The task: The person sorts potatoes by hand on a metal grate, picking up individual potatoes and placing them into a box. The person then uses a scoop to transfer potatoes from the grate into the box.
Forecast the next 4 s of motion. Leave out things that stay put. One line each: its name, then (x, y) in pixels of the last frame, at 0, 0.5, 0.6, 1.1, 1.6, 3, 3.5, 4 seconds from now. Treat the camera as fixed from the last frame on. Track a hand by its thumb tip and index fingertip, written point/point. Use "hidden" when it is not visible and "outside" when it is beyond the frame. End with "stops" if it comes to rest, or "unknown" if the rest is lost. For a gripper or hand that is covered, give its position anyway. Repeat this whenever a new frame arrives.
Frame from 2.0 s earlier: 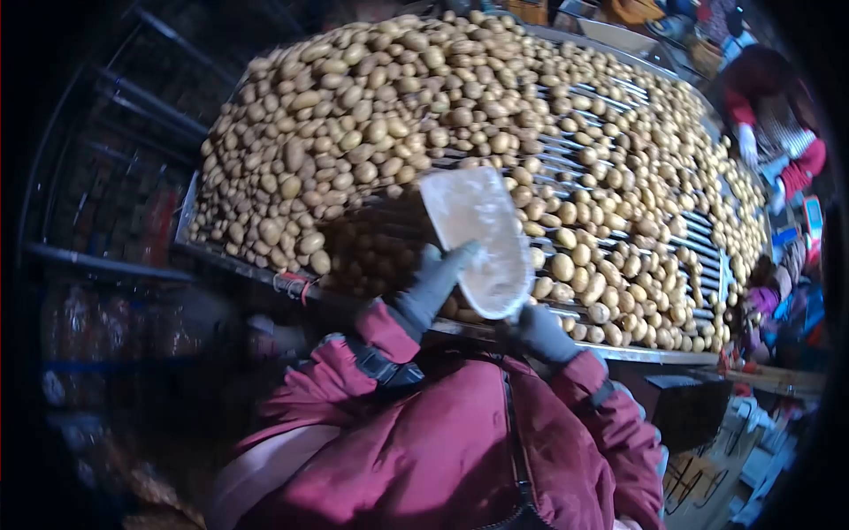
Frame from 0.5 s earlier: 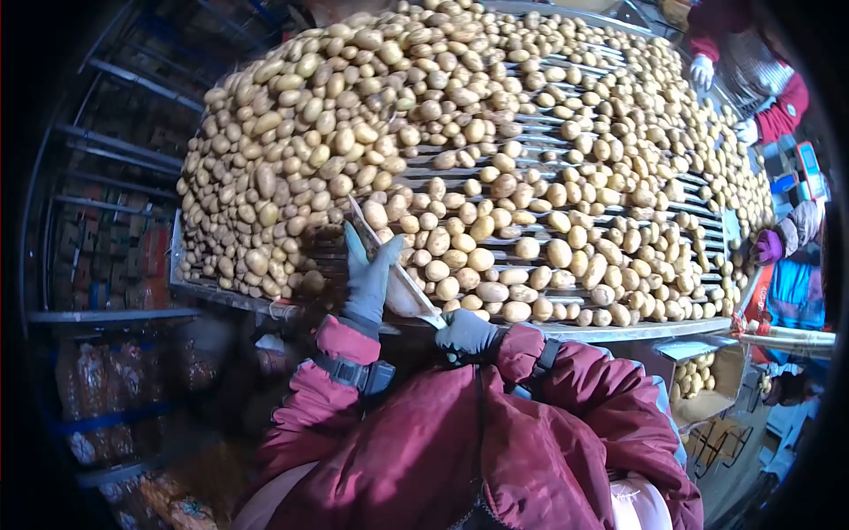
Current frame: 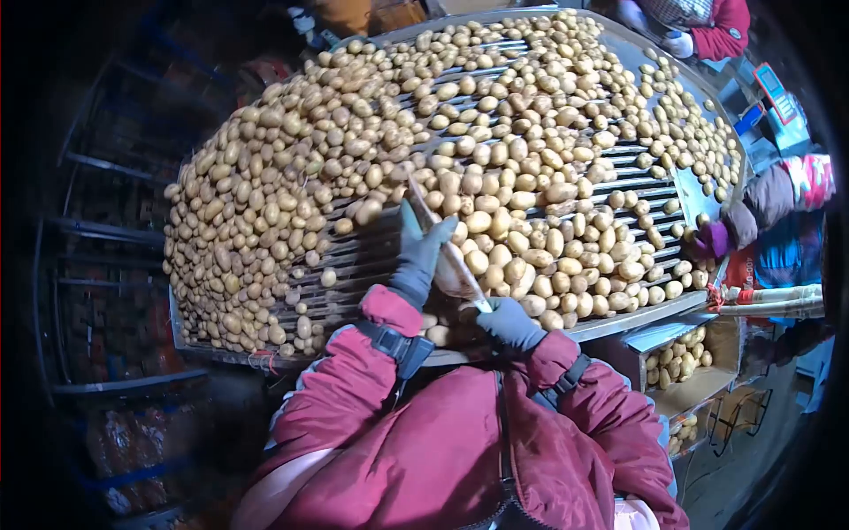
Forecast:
metal scoop: (444, 252) (593, 183) (610, 171) (424, 240) (342, 285) (331, 220) (395, 191) (352, 278)
left hand: (459, 220)/(407, 194) (618, 143)/(567, 119) (633, 146)/(584, 109) (418, 255)/(414, 256) (349, 309)/(372, 310) (355, 235)/(331, 227) (413, 242)/(378, 213) (358, 306)/(375, 310)
right hand: (475, 325)/(473, 320) (603, 238)/(600, 245) (610, 238)/(607, 246) (495, 284)/(505, 279) (385, 301)/(388, 283) (384, 271)/(383, 266) (429, 284)/(430, 284) (377, 301)/(388, 282)

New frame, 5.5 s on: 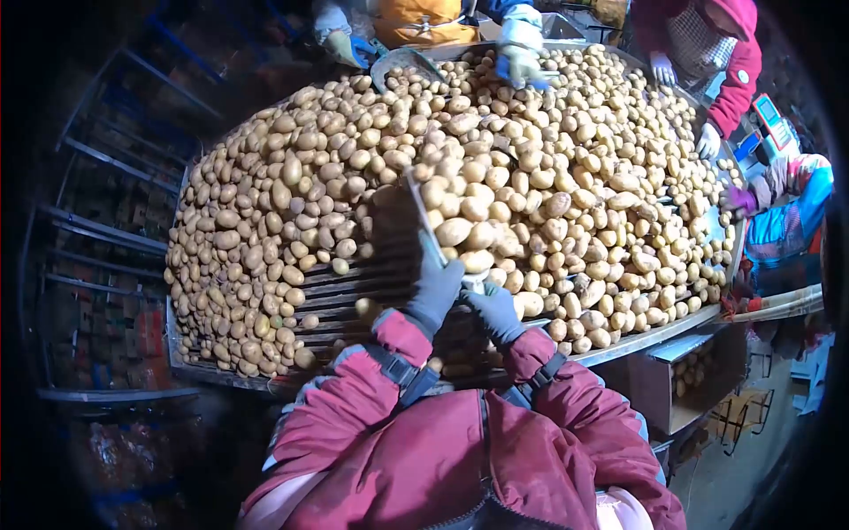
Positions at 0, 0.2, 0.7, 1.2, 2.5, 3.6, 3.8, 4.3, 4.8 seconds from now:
metal scoop: (432, 228) (463, 198) (530, 166) (565, 120) (258, 373) (259, 350) (273, 325) (339, 291) (328, 297)
left hand: (457, 258)/(429, 228) (488, 234)/(460, 185) (559, 205)/(521, 159) (432, 326)/(426, 310) (266, 407)/(258, 395) (234, 348)/(245, 340) (262, 324)/(274, 318) (308, 286)/(307, 273) (336, 296)/(349, 290)
right hand: (463, 294)/(467, 291) (486, 272)/(486, 273) (553, 243)/(550, 245) (588, 195)/(578, 182) (285, 380)/(295, 381) (305, 365)/(315, 358) (322, 352)/(325, 343) (398, 335)/(408, 332) (358, 346)/(360, 338)

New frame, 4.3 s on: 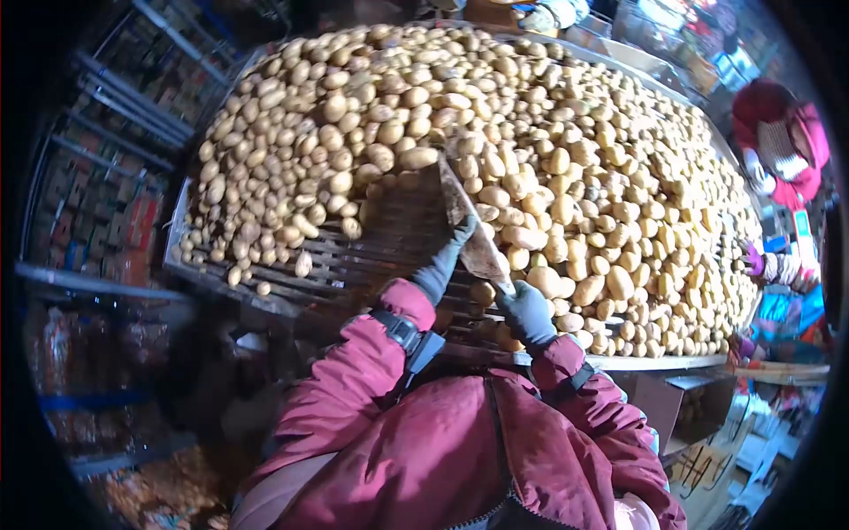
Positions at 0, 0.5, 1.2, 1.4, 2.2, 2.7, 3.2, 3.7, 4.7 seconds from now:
metal scoop: (471, 228) (460, 229) (589, 182) (666, 159) (274, 287) (229, 268) (274, 236) (410, 188) (678, 124)
left hand: (480, 208)/(462, 195) (467, 231)/(472, 231) (601, 168)/(594, 170) (680, 144)/(674, 155) (337, 293)/(339, 286) (235, 263)/(246, 257) (285, 243)/(293, 239) (419, 195)/(428, 195) (693, 171)/(651, 132)
right hand: (499, 294)/(505, 295) (488, 294)/(488, 285) (611, 239)/(608, 243) (677, 206)/(669, 209) (363, 322)/(369, 321) (285, 291)/(291, 282) (327, 276)/(325, 275) (455, 244)/(454, 242) (668, 186)/(664, 191)

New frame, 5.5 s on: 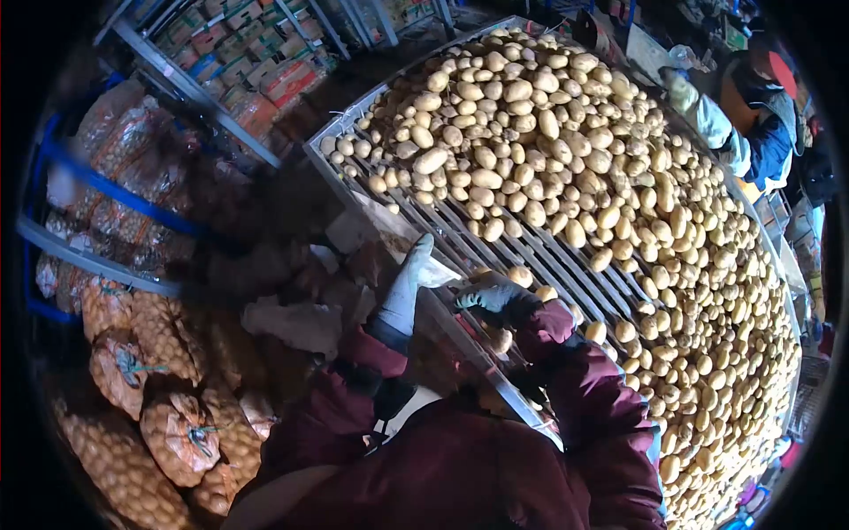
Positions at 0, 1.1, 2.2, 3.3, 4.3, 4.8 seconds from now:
metal scoop: (402, 242) (409, 196) (485, 195) (702, 274) (650, 257) (434, 202)
left hand: (433, 257)/(441, 255) (411, 208)/(424, 207) (486, 213)/(494, 212) (710, 289)/(704, 287) (674, 338)/(656, 293) (436, 244)/(451, 237)
right hand: (462, 298)/(463, 296) (446, 253)/(449, 246) (515, 265)/(520, 263) (688, 337)/(684, 335) (634, 344)/(631, 340) (458, 287)/(457, 263)

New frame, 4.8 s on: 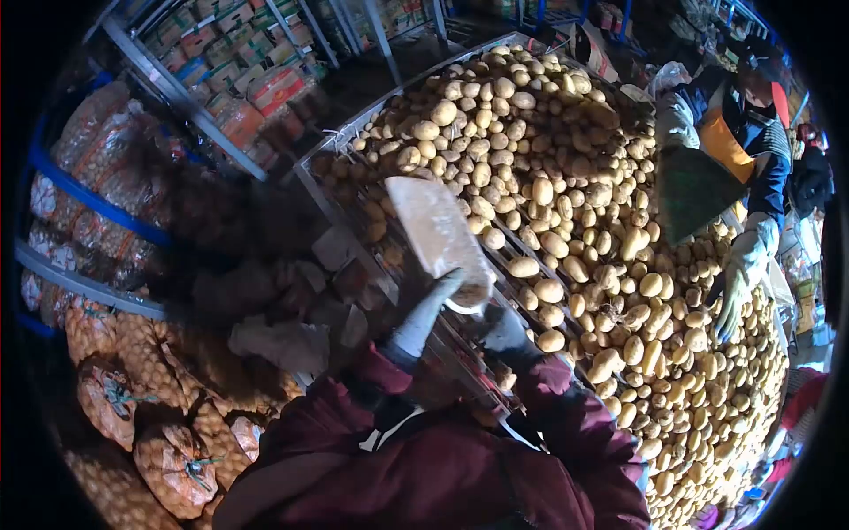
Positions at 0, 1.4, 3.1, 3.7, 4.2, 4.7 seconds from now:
metal scoop: (439, 238) (433, 200) (518, 249) (676, 300) (738, 383) (624, 277)
left hand: (441, 282)/(455, 274) (460, 210)/(447, 218) (540, 281)/(540, 279) (709, 357)/(698, 348) (743, 440)/(745, 413) (673, 405)/(664, 396)
right hand: (465, 329)/(463, 303) (436, 275)/(432, 280) (541, 345)/(537, 346) (668, 394)/(666, 393) (706, 463)/(702, 467) (686, 480)/(690, 453)

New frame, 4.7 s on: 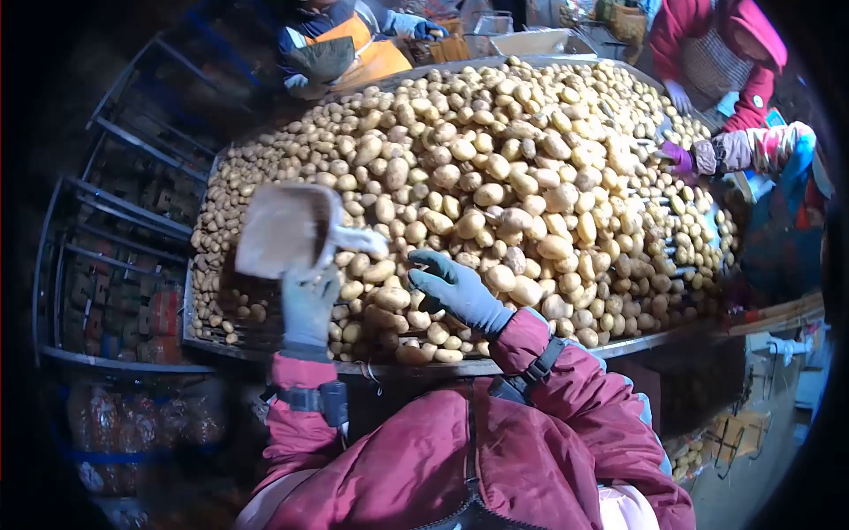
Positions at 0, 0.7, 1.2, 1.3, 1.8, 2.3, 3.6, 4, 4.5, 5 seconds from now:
metal scoop: (292, 232) (277, 271) (277, 271) (277, 271) (277, 271) (277, 271) (277, 271) (277, 271) (277, 271) hidden
oblong tan potato: hidden hidden hidden hidden (621, 319) (626, 318) (586, 307) (629, 320) (674, 334) (710, 428)
oval yellow potato: hidden hidden (549, 247) (549, 247) (549, 249) (564, 259) (527, 245) (614, 301) (659, 335) (704, 421)
left hand: (302, 266)/(315, 265) (533, 285)/(534, 263) (527, 305)/(538, 280) (521, 300)/(533, 277) (552, 273)/(549, 249) (571, 272)/(559, 248) (526, 261)/(524, 239) (622, 323)/(618, 277) (575, 262)/(585, 236) (570, 263)/(584, 236)
right hand: (416, 284)/(416, 260) (534, 368)/(525, 368) (592, 336)/(585, 333) (595, 324)/(586, 322) (620, 301)/(605, 306) (632, 296)/(619, 308) (582, 308)/(576, 289) (619, 288)/(594, 283) (690, 327)/(661, 315) (719, 426)/(706, 427)

